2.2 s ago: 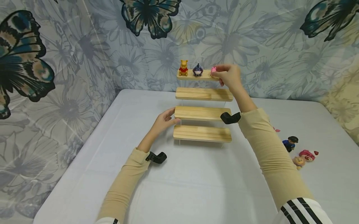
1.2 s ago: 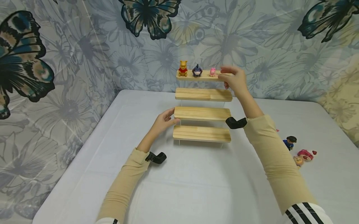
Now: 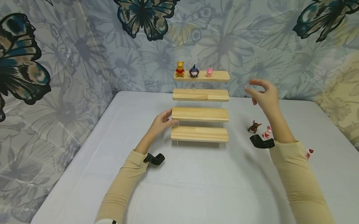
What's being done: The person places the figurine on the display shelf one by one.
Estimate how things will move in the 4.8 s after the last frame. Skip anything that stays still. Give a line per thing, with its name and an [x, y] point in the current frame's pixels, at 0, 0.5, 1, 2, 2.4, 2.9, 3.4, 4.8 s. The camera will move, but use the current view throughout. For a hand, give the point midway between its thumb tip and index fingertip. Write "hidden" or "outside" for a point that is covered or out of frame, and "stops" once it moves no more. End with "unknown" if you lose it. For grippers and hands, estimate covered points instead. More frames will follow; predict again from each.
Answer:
right hand: [253, 84] [258, 96] [263, 106] [288, 141] [296, 154] [304, 156] [301, 158] [292, 158]

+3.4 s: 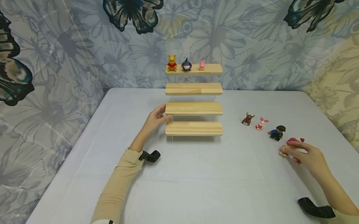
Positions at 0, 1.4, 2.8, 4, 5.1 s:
beige round-headed figurine: [284, 151] [282, 152] [269, 112] [245, 84] [218, 68]
right hand: [292, 148] [284, 149] [274, 109] [250, 79] [224, 62]

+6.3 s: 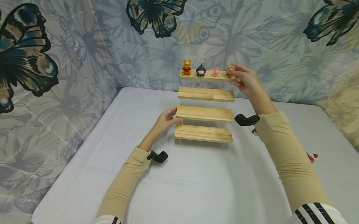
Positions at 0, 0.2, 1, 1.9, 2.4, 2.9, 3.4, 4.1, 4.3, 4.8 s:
right hand: [237, 66] [237, 66] [249, 69] [251, 97] [255, 107] [263, 116] [265, 123] stops

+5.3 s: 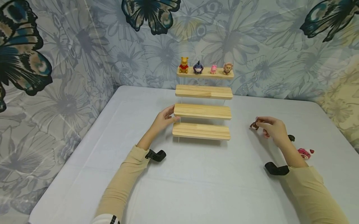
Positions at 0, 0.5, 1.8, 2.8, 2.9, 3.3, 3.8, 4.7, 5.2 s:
brown kangaroo figurine: [255, 125] [255, 120] [246, 103] [237, 93] [236, 92] [224, 89] [213, 85] [194, 86] [186, 87]
right hand: [263, 120] [263, 115] [255, 97] [243, 87] [242, 85] [231, 82] [220, 79] [201, 78] [193, 80]

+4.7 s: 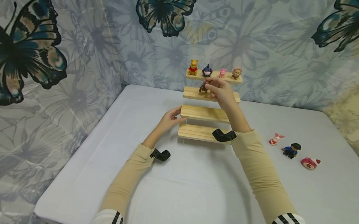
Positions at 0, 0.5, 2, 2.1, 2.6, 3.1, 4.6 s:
brown kangaroo figurine: [203, 88] [195, 89] [191, 90] stops
right hand: [210, 81] [202, 82] [195, 84] [195, 84] [198, 85] [203, 88] [223, 98]

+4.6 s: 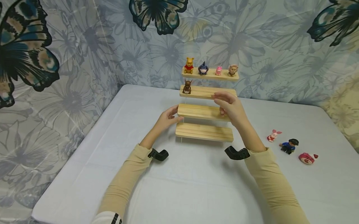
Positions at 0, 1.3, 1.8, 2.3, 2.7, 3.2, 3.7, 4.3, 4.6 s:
right hand: [220, 96] [245, 106] [261, 109] [273, 110] [283, 115] [283, 121] [282, 127] [279, 131] [278, 132]

